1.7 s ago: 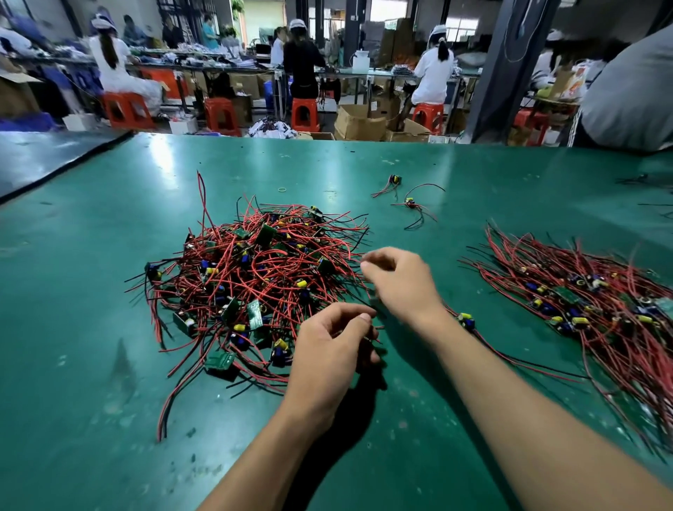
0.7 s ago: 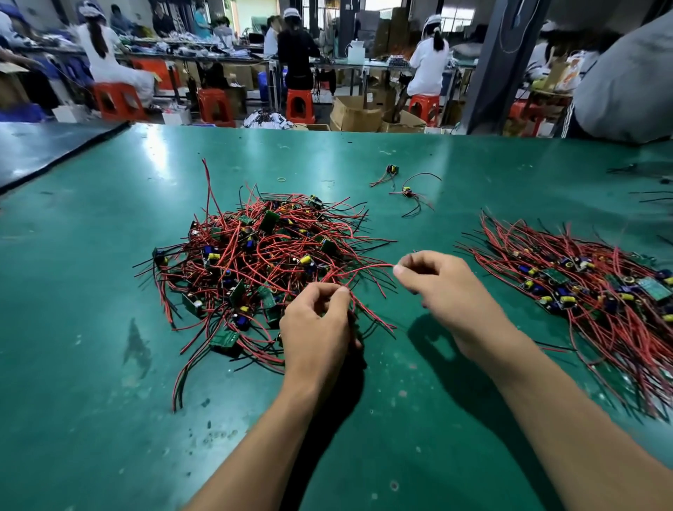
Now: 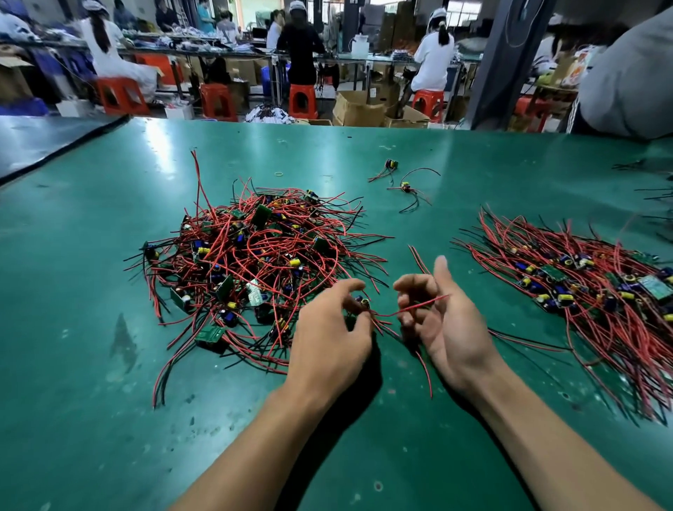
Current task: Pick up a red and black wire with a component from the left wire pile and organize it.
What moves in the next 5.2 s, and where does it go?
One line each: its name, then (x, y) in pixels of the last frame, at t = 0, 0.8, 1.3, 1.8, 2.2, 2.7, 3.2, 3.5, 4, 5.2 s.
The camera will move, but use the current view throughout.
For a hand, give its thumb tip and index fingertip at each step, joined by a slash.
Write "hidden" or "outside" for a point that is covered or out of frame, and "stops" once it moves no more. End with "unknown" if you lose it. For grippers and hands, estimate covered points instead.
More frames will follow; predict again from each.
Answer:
small circuit board with red and black wires: (361, 307) (425, 257) (398, 294) (391, 316) (394, 311) (393, 323) (382, 326) (383, 332) (376, 335) (364, 329)
left hand: (367, 310)/(366, 279) (370, 302)/(375, 306) (384, 286)/(399, 293) (401, 330)/(386, 305) (400, 320)/(391, 309) (396, 322)/(406, 320) (392, 312)/(390, 320) (395, 319)/(390, 326) (394, 322)/(389, 324) (380, 313)/(377, 319)
right hand: (429, 259)/(399, 287) (456, 251)/(445, 263) (413, 279)/(402, 292) (387, 299)/(376, 292) (392, 294)/(394, 292) (391, 297)/(405, 307) (378, 286)/(402, 303) (392, 275)/(413, 283) (411, 260)/(433, 276) (385, 277)/(375, 281)

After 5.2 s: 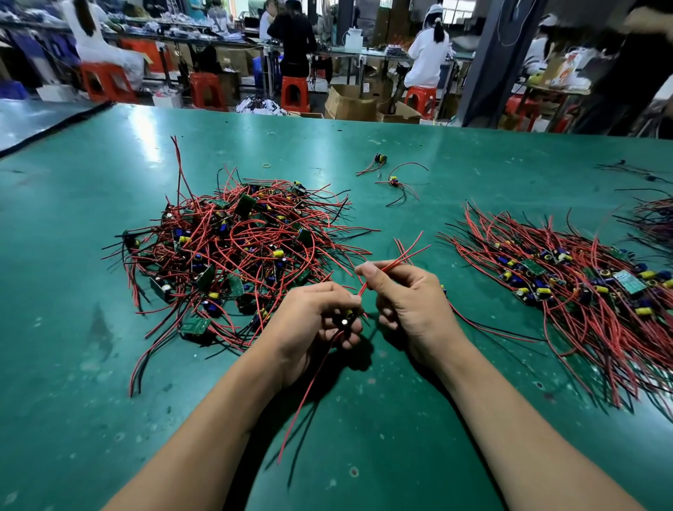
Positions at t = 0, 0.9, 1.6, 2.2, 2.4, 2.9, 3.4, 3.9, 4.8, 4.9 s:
small circuit board with red and black wires: (344, 319) (351, 321) (342, 264) (373, 292) (372, 308) (363, 317) (355, 318) (355, 323) stops
left hand: (360, 303)/(357, 309) (367, 301)/(362, 309) (334, 244)/(333, 252) (360, 281)/(367, 291) (373, 296)/(373, 302) (368, 299)/(374, 304) (365, 297)/(372, 310) stops
right hand: (366, 267)/(357, 273) (425, 237)/(411, 260) (349, 264)/(343, 272) (370, 261)/(378, 284) (357, 270)/(367, 288) (362, 272)/(370, 279) (369, 268)/(373, 275) (408, 250)/(407, 264) (364, 275)/(364, 279) (384, 264)/(383, 268)

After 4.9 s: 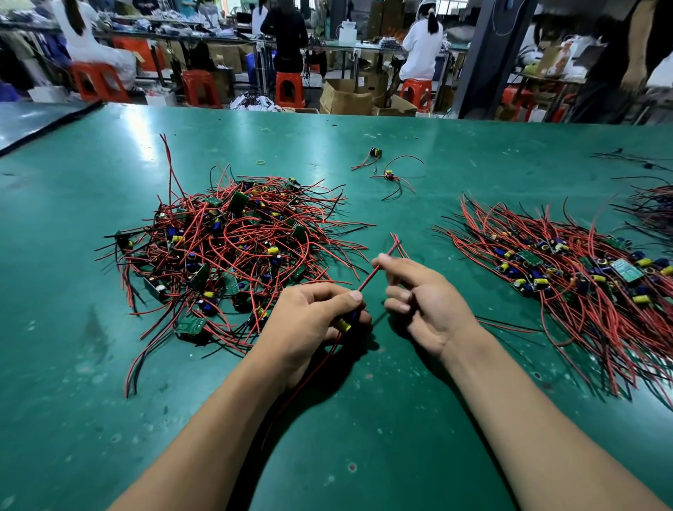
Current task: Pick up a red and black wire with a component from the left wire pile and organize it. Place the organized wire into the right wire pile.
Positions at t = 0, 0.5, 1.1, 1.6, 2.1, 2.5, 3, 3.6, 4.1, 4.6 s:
small circuit board with red and black wires: (348, 319) (349, 323) (349, 303) (365, 279) (415, 275) (414, 274) (414, 273) (413, 271) hidden hidden
small circuit board with red and black wires: hidden hidden hidden hidden hidden hidden (249, 294) (283, 290) (380, 255) (425, 229)
left hand: (361, 298)/(365, 307) (363, 304)/(367, 312) (307, 249)/(354, 277) (307, 249)/(346, 267) (357, 309)/(365, 296) (327, 298)/(320, 262) (347, 285)/(353, 277) (397, 299)/(406, 287) (328, 281)/(332, 263) (372, 309)/(373, 301)
right hand: (380, 259)/(378, 263) (413, 250)/(411, 257) (385, 242)/(383, 254) (364, 275)/(376, 241) (399, 274)/(397, 246) (389, 279)/(390, 267) (361, 299)/(365, 286) (357, 308)/(347, 302) (387, 245)/(380, 252) (431, 226)/(421, 224)

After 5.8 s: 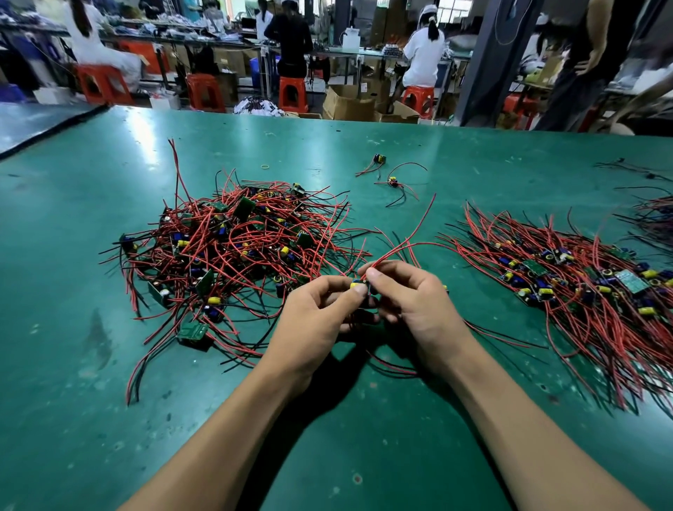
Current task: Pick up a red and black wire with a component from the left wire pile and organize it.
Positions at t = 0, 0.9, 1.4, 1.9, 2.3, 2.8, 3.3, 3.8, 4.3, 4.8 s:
small circuit board with red and black wires: (361, 290) (367, 318) (362, 335) (361, 341) (361, 337) (357, 335) (359, 340) (355, 340) (356, 337) (352, 328)
left hand: (363, 290)/(366, 288) (367, 306)/(379, 317) (376, 326)/(378, 340) (379, 328)/(384, 341) (377, 318)/(386, 320) (374, 308)/(378, 321) (383, 316)/(385, 328) (379, 314)/(380, 325) (379, 312)/(381, 321) (373, 299)/(373, 310)
right hand: (367, 272)/(361, 277) (357, 295)/(361, 301) (406, 252)/(415, 265) (423, 249)/(432, 267) (426, 231)/(394, 257) (368, 276)/(371, 285) (410, 249)/(424, 264) (435, 235)/(433, 254) (444, 234)/(437, 251) (445, 227)/(418, 237)

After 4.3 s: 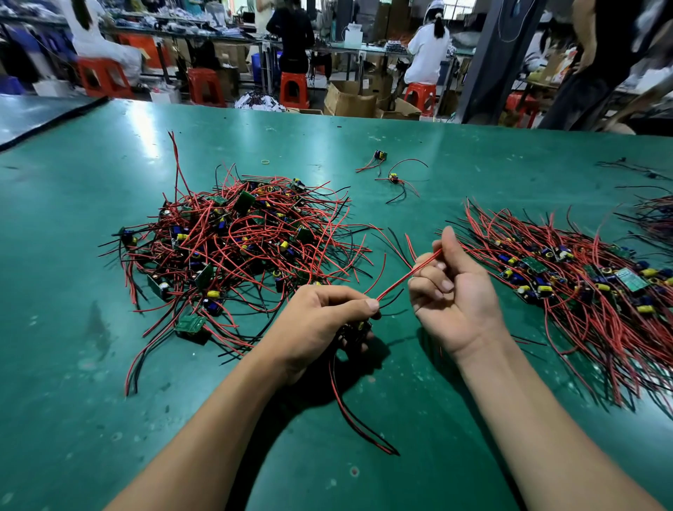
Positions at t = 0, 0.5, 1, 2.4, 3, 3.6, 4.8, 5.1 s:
small circuit board with red and black wires: (354, 332) (350, 323) (347, 282) (400, 233) (365, 250) (353, 294) (361, 321) (366, 325)
left hand: (377, 307)/(379, 316) (371, 294)/(371, 305) (345, 255)/(351, 251) (357, 278)/(357, 282) (357, 256)/(360, 248) (355, 277)/(362, 276) (367, 304)/(375, 313) (374, 309)/(374, 325)
right hand: (443, 230)/(436, 247) (444, 223)/(417, 233) (353, 306)/(357, 296) (408, 238)/(391, 230) (355, 263)/(374, 252) (356, 298)/(346, 286) (358, 291)/(351, 289) (357, 283)/(364, 291)

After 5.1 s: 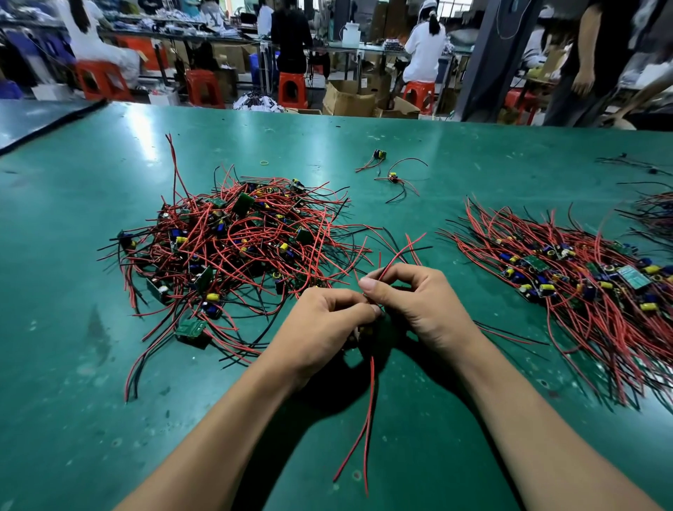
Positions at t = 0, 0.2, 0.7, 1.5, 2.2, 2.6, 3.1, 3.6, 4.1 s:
small circuit board with red and black wires: (368, 327) (368, 336) (357, 333) (352, 330) (356, 331) (363, 339) (362, 343) (367, 321) (368, 286)
left hand: (377, 310)/(376, 326) (379, 317)/(378, 332) (374, 315)/(379, 326) (367, 311)/(372, 324) (371, 308)/(378, 326) (380, 318)/(387, 335) (379, 323)/(385, 339) (371, 289)/(385, 309) (332, 252)/(365, 270)
right hand: (359, 284)/(366, 292) (366, 276)/(375, 286) (392, 256)/(404, 268) (412, 247)/(415, 267) (374, 267)/(372, 274) (410, 243)/(407, 259) (424, 239)/(424, 259) (439, 228)/(402, 252) (351, 297)/(369, 279)

